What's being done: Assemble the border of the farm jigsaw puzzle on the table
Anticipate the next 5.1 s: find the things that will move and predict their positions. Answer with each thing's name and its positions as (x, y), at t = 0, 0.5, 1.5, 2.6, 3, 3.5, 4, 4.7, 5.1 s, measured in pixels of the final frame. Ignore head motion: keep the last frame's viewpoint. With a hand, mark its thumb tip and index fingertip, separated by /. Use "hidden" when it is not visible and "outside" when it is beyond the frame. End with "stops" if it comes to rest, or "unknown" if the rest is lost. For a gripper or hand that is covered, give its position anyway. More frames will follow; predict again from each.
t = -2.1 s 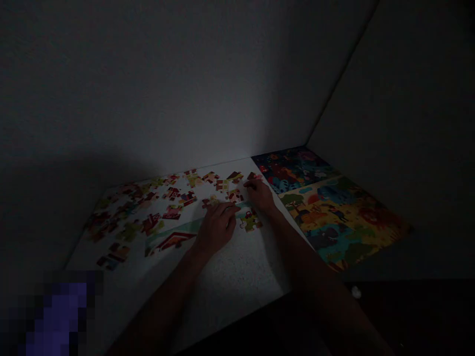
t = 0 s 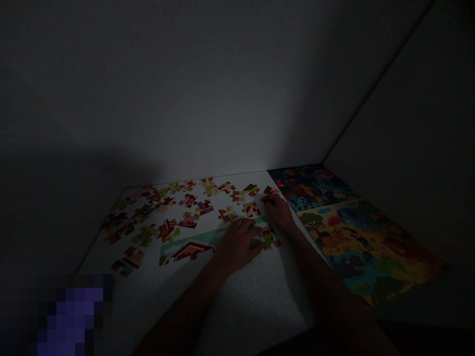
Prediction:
cream and brown spotted jigsaw edge piece: (251, 209) (251, 209) (251, 209) (258, 204) (259, 208) (266, 217) (276, 250) (274, 257) (275, 259)
right hand: (266, 204)/(260, 200) (265, 204)/(259, 199) (251, 212)/(251, 202) (261, 198)/(268, 198) (261, 204)/(260, 193) (271, 218)/(270, 205) (284, 251)/(283, 239) (283, 256)/(279, 248) (284, 268)/(276, 252)

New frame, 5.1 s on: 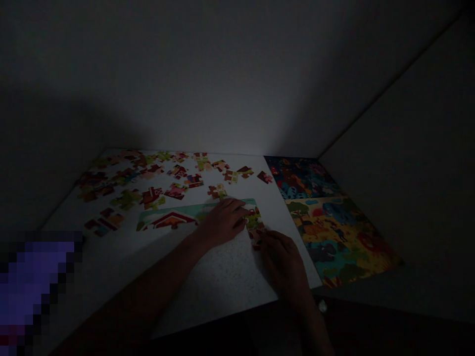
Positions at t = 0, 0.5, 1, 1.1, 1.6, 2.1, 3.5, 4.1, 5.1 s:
left hand: (244, 220)/(249, 215) (246, 220)/(250, 214) (246, 219)/(250, 214) (247, 220)/(251, 216) (250, 231)/(259, 229) (231, 229)/(242, 226) (167, 239)/(173, 226) stops
right hand: (265, 247)/(259, 232) (259, 247)/(254, 233) (258, 247)/(254, 232) (258, 247)/(253, 233) (258, 248)/(253, 236) (256, 248)/(252, 237) (257, 174)/(254, 169) (230, 184)/(231, 175) (233, 186)/(228, 177)

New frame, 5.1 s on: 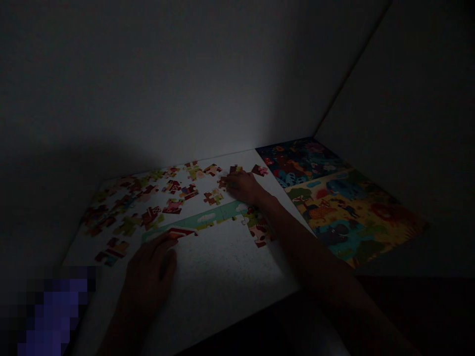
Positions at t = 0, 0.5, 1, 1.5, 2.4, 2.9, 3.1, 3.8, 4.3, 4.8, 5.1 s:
green and brown jigsaw edge piece: (224, 182) (226, 182) (231, 180) (245, 171) (230, 188) stops
left hand: (173, 254)/(177, 241) (173, 254)/(176, 242) (174, 253)/(176, 241) (174, 252)/(176, 240) (172, 254)/(176, 243) (172, 255)/(177, 242) (172, 255)/(176, 242) (252, 241)/(249, 215) (250, 236)/(249, 216) stops
right hand: (228, 189)/(222, 180) (228, 190)/(226, 179) (231, 186)/(232, 172) (243, 171)/(246, 166) (231, 188)/(235, 180) (237, 189)/(235, 179) (237, 187)/(235, 181) (241, 181)/(235, 176) (235, 191)/(233, 179) (238, 180)/(235, 178) (251, 174)/(244, 168)

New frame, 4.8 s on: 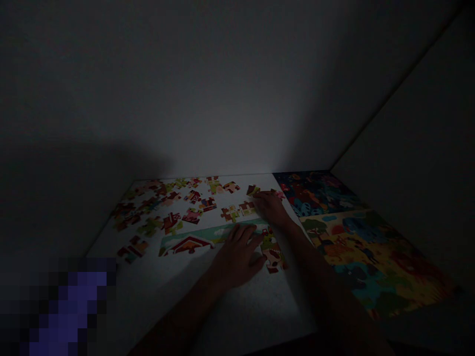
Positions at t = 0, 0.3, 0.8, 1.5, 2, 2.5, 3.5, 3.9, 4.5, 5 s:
peach and red jigsaw edge piece: (232, 187) (232, 187) (232, 187) (232, 187) (233, 189) (233, 190) (248, 190) (265, 204) (282, 240) (287, 274)
right hand: (256, 200)/(252, 198) (268, 196)/(262, 189) (266, 194)/(261, 188) (234, 192)/(230, 182) (236, 194)/(234, 182) (236, 195)/(237, 187) (252, 191)/(258, 189) (266, 206)/(269, 196) (288, 248)/(288, 228) (294, 281)/(292, 261)

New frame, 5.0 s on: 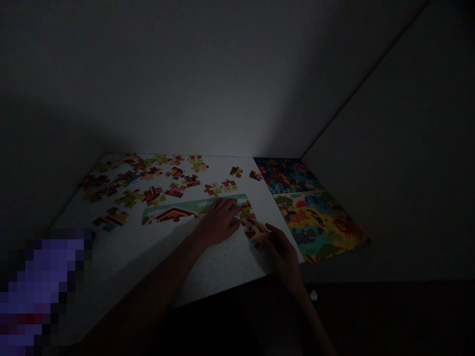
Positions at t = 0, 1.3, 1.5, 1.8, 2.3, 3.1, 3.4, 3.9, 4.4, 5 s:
left hand: (238, 221)/(243, 210) (252, 231)/(256, 226) (252, 232)/(256, 227) (251, 232)/(256, 228) (251, 232)/(255, 228) (250, 234)/(256, 233) (240, 224)/(247, 217) (218, 217)/(221, 207) (219, 215)/(221, 204) (220, 208)/(222, 201)
right hand: (264, 239)/(264, 226) (263, 246)/(264, 234) (259, 248)/(261, 236) (256, 251)/(254, 238) (256, 252)/(253, 238) (261, 254)/(260, 244) (266, 257)/(264, 255) (258, 231)/(260, 228) (242, 191)/(244, 187) (225, 187)/(236, 182)

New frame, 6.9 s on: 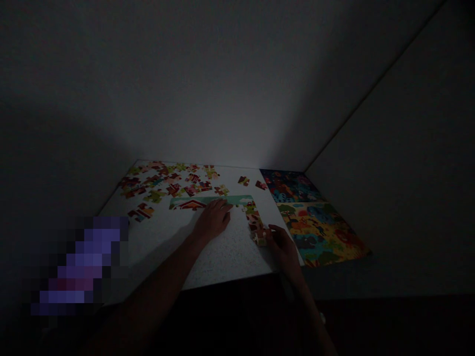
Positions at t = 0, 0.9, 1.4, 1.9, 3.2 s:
green and brown jigsaw edge piece: (260, 235) (262, 239) (262, 239) (262, 241) (263, 246)
left hand: (228, 213)/(233, 207) (253, 243)/(261, 237) (252, 244)/(261, 239) stops
right hand: (268, 233)/(268, 227) (268, 240)/(264, 234) (268, 245)/(262, 237) (269, 248)/(264, 239) (269, 251)/(264, 241)

